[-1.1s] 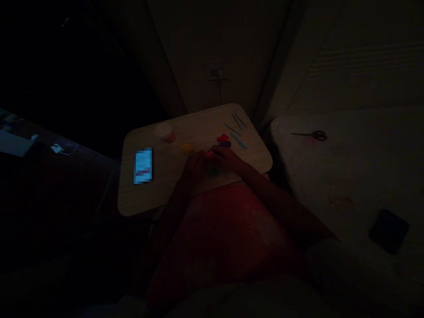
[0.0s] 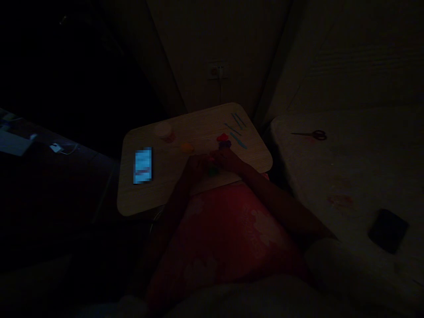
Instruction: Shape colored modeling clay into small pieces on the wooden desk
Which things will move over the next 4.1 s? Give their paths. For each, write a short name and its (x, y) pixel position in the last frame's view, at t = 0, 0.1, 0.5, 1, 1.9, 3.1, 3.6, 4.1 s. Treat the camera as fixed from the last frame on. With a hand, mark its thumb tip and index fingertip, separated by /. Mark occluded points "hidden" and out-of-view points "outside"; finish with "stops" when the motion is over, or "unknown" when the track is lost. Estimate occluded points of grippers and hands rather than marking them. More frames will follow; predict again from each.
left hand: (208, 155)/(212, 164) (208, 154)/(211, 163) (210, 155)/(207, 151) (206, 154)/(205, 161) (199, 150)/(201, 160) (209, 157)/(208, 154) (206, 154)/(203, 151) (211, 157)/(213, 153)
right hand: (208, 152)/(215, 164) (208, 153)/(214, 163) (210, 156)/(213, 155) (209, 150)/(213, 160) (210, 149)/(211, 152) (210, 151)/(211, 156) (210, 157)/(213, 156) (209, 160)/(207, 149)

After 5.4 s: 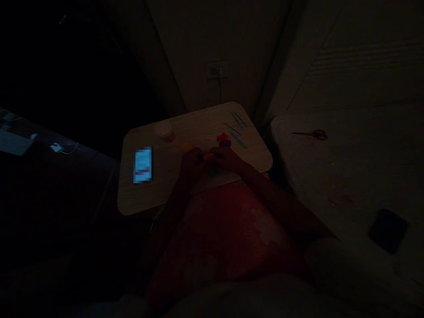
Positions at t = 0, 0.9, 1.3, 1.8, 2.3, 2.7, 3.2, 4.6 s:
pink modeling clay: (207, 156) (207, 155) (207, 154) (207, 153) (206, 151) (204, 146) hidden (199, 150)
red modeling clay: (223, 137) (223, 137) (223, 137) (223, 137) (223, 137) (223, 137) (221, 138) (217, 152)
green modeling clay: (213, 171) (213, 171) (213, 171) (213, 171) (213, 171) (213, 171) (213, 171) (210, 163)
left hand: (212, 157)/(207, 159) (209, 153)/(206, 161) (211, 155)/(207, 162) (211, 154)/(207, 163) (205, 149)/(205, 158) (205, 150)/(200, 156) (200, 151)/(199, 152) (216, 165)/(216, 158)
right hand: (205, 158)/(210, 162) (206, 153)/(211, 161) (206, 155)/(212, 162) (206, 156)/(211, 162) (212, 148)/(211, 151) (213, 151)/(210, 147) (219, 144)/(218, 148) (223, 138)/(219, 144)

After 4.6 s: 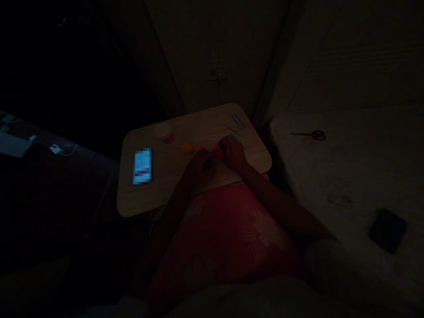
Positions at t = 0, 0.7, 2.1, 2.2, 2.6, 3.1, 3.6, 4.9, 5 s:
red modeling clay: (217, 153) (207, 158) hidden hidden (187, 147) (191, 149) (193, 149) (208, 154) (208, 155)
left hand: (216, 166)/(216, 159) (210, 160)/(210, 156) (172, 148)/(184, 155) (178, 147)/(188, 153) (185, 145)/(191, 148) (187, 147)/(195, 147) (196, 147)/(197, 144) (207, 153)/(204, 153) (209, 155)/(208, 154)
right hand: (223, 140)/(219, 145) (217, 145)/(215, 148) (227, 137)/(218, 143) (221, 142)/(214, 143) (217, 146)/(215, 139) (217, 150)/(213, 140) (217, 150)/(212, 145) (212, 154)/(209, 145) (211, 155)/(208, 151)

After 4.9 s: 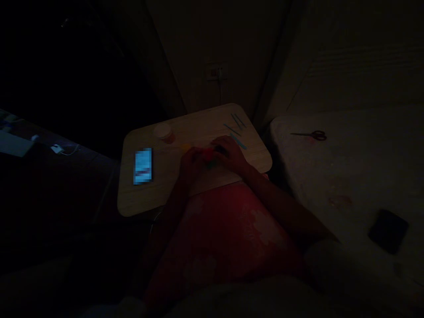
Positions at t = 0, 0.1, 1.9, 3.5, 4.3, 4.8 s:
red modeling clay: (208, 154) (208, 155) (170, 151) (175, 151) (177, 150) (180, 151)
left hand: (207, 153)/(204, 153) (209, 155)/(208, 154) (166, 150)/(172, 153) (174, 150)/(176, 153) (175, 147)/(177, 151) (180, 149)/(181, 151)
right hand: (213, 154)/(209, 145) (211, 155)/(209, 151) (215, 141)/(214, 142) (160, 124)/(163, 120) (156, 129)/(166, 123) (162, 113)/(164, 116)

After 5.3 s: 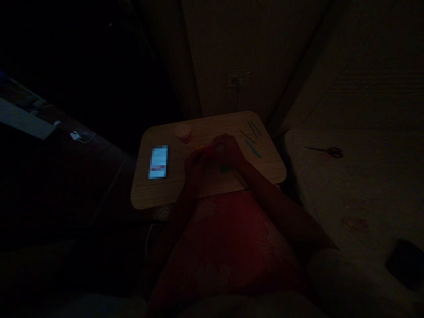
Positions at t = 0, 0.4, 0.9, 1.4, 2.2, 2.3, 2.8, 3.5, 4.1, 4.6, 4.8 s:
red modeling clay: (208, 152) (208, 154) (209, 153) (213, 156) (219, 147) (218, 147) (218, 150) (221, 152) (223, 153) stops
left hand: (209, 152)/(208, 149) (211, 153)/(207, 152) (214, 155)/(208, 153) (216, 157)/(211, 158) (218, 149)/(216, 148) (218, 148)/(216, 147) (219, 149)/(217, 149) (222, 150)/(218, 151) (222, 150)/(220, 151) (227, 155)/(221, 151) (229, 155)/(226, 155)
right hand: (212, 150)/(212, 150) (209, 154)/(212, 151) (212, 153)/(208, 150) (212, 158)/(211, 155) (220, 148)/(218, 146) (220, 147)/(216, 145) (219, 150)/(218, 149) (222, 153)/(222, 153) (224, 152)/(225, 152) (225, 153)/(225, 154) (228, 150)/(226, 154)

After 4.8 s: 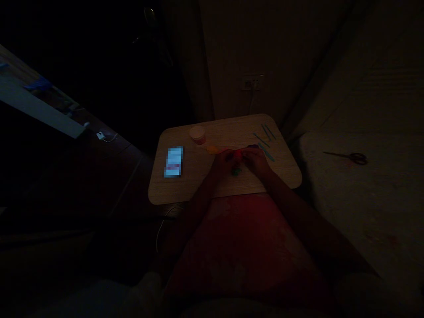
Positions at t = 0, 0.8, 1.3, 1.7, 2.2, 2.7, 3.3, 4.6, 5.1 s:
left hand: (242, 157)/(239, 157) (245, 164)/(244, 148) (243, 163)/(241, 153) (245, 166)/(243, 152) (239, 158)/(237, 150) (240, 160)/(240, 151) (242, 163)/(241, 155) (242, 161)/(239, 148) (241, 160)/(238, 155)
right hand: (241, 152)/(238, 156) (238, 150)/(239, 157) (239, 158)/(237, 143) (240, 158)/(237, 145) (241, 153)/(237, 148) (241, 154)/(238, 147) (239, 159)/(237, 147) (242, 151)/(237, 151) (241, 152)/(235, 156)

